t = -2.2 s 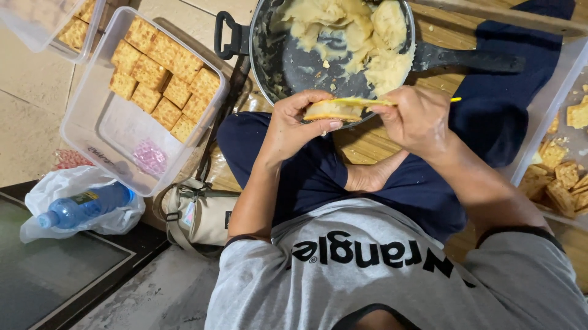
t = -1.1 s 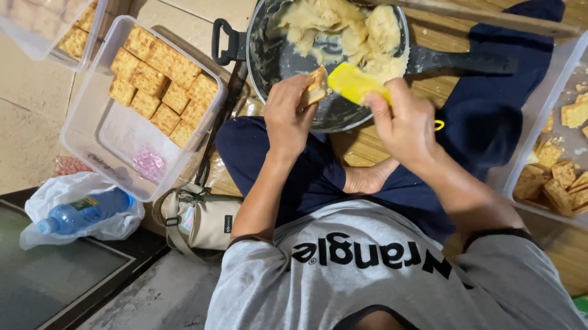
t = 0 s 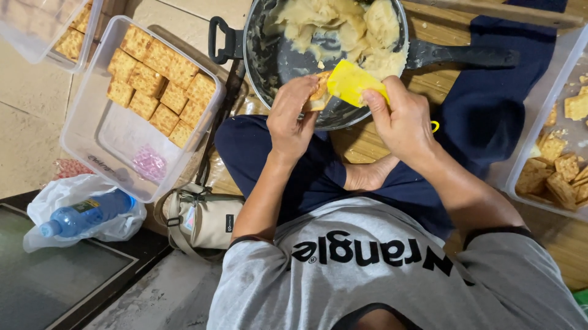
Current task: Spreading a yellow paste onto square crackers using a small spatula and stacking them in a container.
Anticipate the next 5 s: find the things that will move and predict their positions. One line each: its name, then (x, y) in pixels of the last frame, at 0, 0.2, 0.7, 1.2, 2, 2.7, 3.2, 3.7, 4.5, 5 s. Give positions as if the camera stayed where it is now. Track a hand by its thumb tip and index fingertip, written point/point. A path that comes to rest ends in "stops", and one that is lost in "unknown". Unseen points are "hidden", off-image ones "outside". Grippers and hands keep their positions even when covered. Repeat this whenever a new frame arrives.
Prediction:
yellow spatula: (362, 87) (377, 71) (401, 88) (355, 103) (393, 83) (356, 97) (364, 90) (402, 77) (354, 98) (378, 80)
filled cracker sandwich: (319, 92) (326, 97) (310, 100) (315, 97) (315, 94) (317, 98) (324, 97) (299, 93) (314, 99) (329, 103)
left hand: (325, 96)/(318, 81) (328, 104)/(318, 90) (330, 109)/(308, 90) (325, 99)/(315, 89) (333, 103)/(311, 85) (330, 101)/(321, 83) (333, 99)/(325, 87) (285, 94)/(297, 89) (330, 101)/(318, 87) (337, 114)/(326, 100)
right hand: (368, 94)/(381, 99) (382, 79)/(394, 84) (406, 93)/(416, 101) (358, 113)/(381, 114) (397, 89)/(408, 98) (358, 105)/(378, 105) (367, 96)/(388, 98) (407, 84)/(416, 95) (360, 108)/(379, 109) (383, 85)/(402, 88)

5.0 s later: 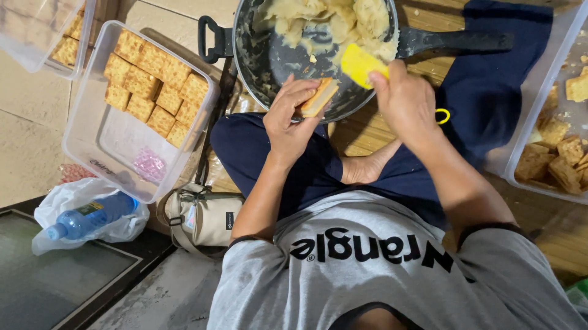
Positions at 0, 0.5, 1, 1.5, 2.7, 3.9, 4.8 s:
yellow spatula: (369, 70) (399, 80) (346, 92) (375, 68) (340, 82) (351, 93) (384, 116)
filled cracker sandwich: (318, 97) (305, 95) (311, 92) (321, 96) (297, 91) (192, 96) hidden
left hand: (327, 108)/(314, 94) (320, 103)/(295, 78) (321, 95)/(311, 77) (328, 109)/(315, 92) (310, 92)/(303, 79) (182, 101)/(189, 103) (191, 67)/(165, 65)
right hand: (375, 75)/(395, 76) (405, 85)/(420, 91) (352, 101)/(369, 99) (382, 73)/(397, 80) (345, 91)/(366, 93) (360, 100)/(371, 108) (396, 127)/(392, 138)

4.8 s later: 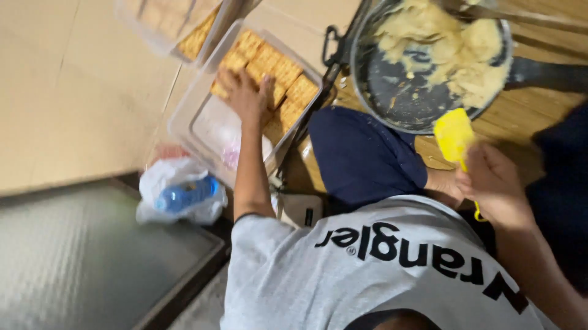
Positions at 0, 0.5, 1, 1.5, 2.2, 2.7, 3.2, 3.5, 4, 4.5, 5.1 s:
yellow spatula: (457, 139) (456, 107) (425, 100) (391, 103) (520, 70) (496, 77) (461, 102) (457, 116) (484, 97) (472, 118) (502, 90)
square cracker spread with paste: hidden hidden hidden hidden (412, 112) (392, 130) (389, 122) (386, 114) (434, 110) (427, 109) (399, 81)
left hand: (268, 77)/(246, 73) (345, 75)/(310, 58) outside outside/(585, 157) (408, 115)/(392, 90) (386, 129)/(387, 127) (383, 122)/(384, 118) (379, 115)/(381, 112) (415, 106)/(425, 101) (408, 103)/(417, 96) (377, 78)/(387, 70)
right hand: (469, 152)/(463, 161) (452, 130)/(448, 120) (476, 133)/(474, 122) (508, 123)/(503, 113) (539, 76)/(545, 84) (508, 79)/(519, 77) (468, 106)/(477, 106) (454, 110)/(466, 116) (480, 109)/(477, 110) (480, 124)/(475, 114) (510, 100)/(515, 83)

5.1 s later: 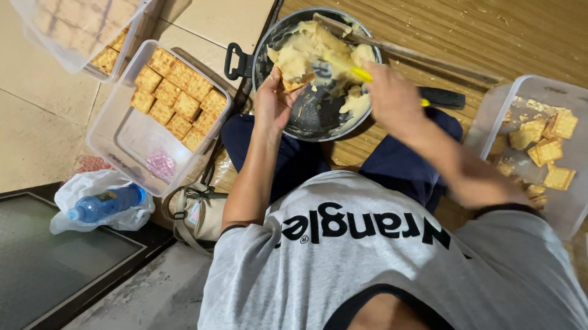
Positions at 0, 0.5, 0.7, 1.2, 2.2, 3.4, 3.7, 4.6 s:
yellow spatula: (361, 74) (327, 75) (333, 74) (351, 91) (352, 99) stops
square cracker spread with paste: (293, 76) (295, 73) (295, 74) (289, 67) (327, 84) (333, 83) (335, 89) (330, 88)
left hand: (273, 72)/(282, 66) (279, 66)/(289, 60) (278, 66)/(288, 59) (273, 58)/(285, 52) (309, 74)/(321, 74) (344, 91)/(330, 73) (342, 94)/(329, 70) (341, 93)/(328, 81)
right hand: (369, 84)/(370, 69) (341, 89)/(331, 77) (346, 80)/(335, 73) (360, 100)/(359, 92) (479, 152)/(499, 144) (344, 92)/(352, 85) (335, 107)/(344, 73) (335, 101)/(340, 77)

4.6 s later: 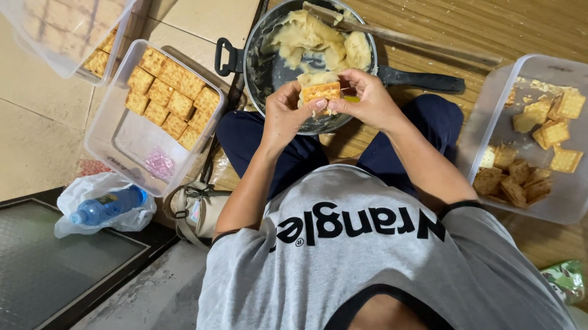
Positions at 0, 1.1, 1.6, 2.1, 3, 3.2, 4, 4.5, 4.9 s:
yellow spatula: (350, 97) (350, 97) (350, 97) (332, 98) (366, 114) (371, 114) (333, 95) (339, 96) (351, 87)
square cracker spread with paste: (321, 95) (318, 90) (296, 85) (293, 87) (292, 97) (293, 94) (313, 101) (317, 102) (322, 101)
square cracker: (321, 92) (318, 87) (297, 83) (293, 85) (293, 95) (297, 93) hidden hidden hidden
left hand: (331, 103)/(318, 90) (329, 99)/(316, 87) (302, 84)/(298, 72) (296, 84)/(292, 81) (298, 93)/(294, 90) (301, 93)/(295, 88) (316, 109)/(314, 87) (318, 112)/(315, 90) (323, 108)/(315, 92)
right hand: (327, 109)/(332, 82) (325, 106)/(330, 84) (326, 85)/(328, 48) (347, 103)/(352, 100) (375, 127)/(375, 113) (385, 123)/(386, 116) (345, 102)/(357, 100) (350, 104)/(361, 101) (361, 96)/(371, 95)

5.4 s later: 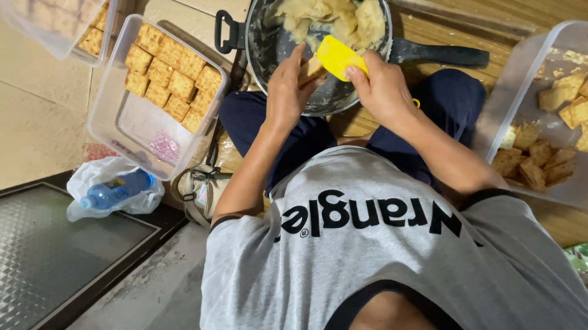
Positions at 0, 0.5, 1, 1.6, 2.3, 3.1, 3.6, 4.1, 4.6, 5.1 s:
yellow spatula: (343, 60) (339, 67) (342, 66) (364, 59) (384, 65) (382, 70) (376, 62) (334, 59) (340, 60) (382, 57)
square cracker spread with paste: (311, 69) (314, 73) (313, 75) (312, 76) (313, 74) (290, 61) (306, 70) stops
left hand: (318, 83)/(302, 46) (320, 83)/(309, 64) (322, 84)/(310, 65) (323, 82)/(309, 70) (324, 80)/(315, 65) (303, 61)/(293, 55) (316, 75)/(305, 56) (317, 81)/(309, 54) (322, 80)/(313, 57) (320, 75)/(308, 61)
right hand: (354, 73)/(362, 72) (350, 78)/(362, 76) (354, 78)/(362, 68) (373, 66)/(381, 69) (395, 75)/(406, 77) (388, 76)/(394, 80) (385, 72)/(396, 74) (346, 68)/(359, 65) (353, 69)/(367, 68) (389, 65)/(397, 67)

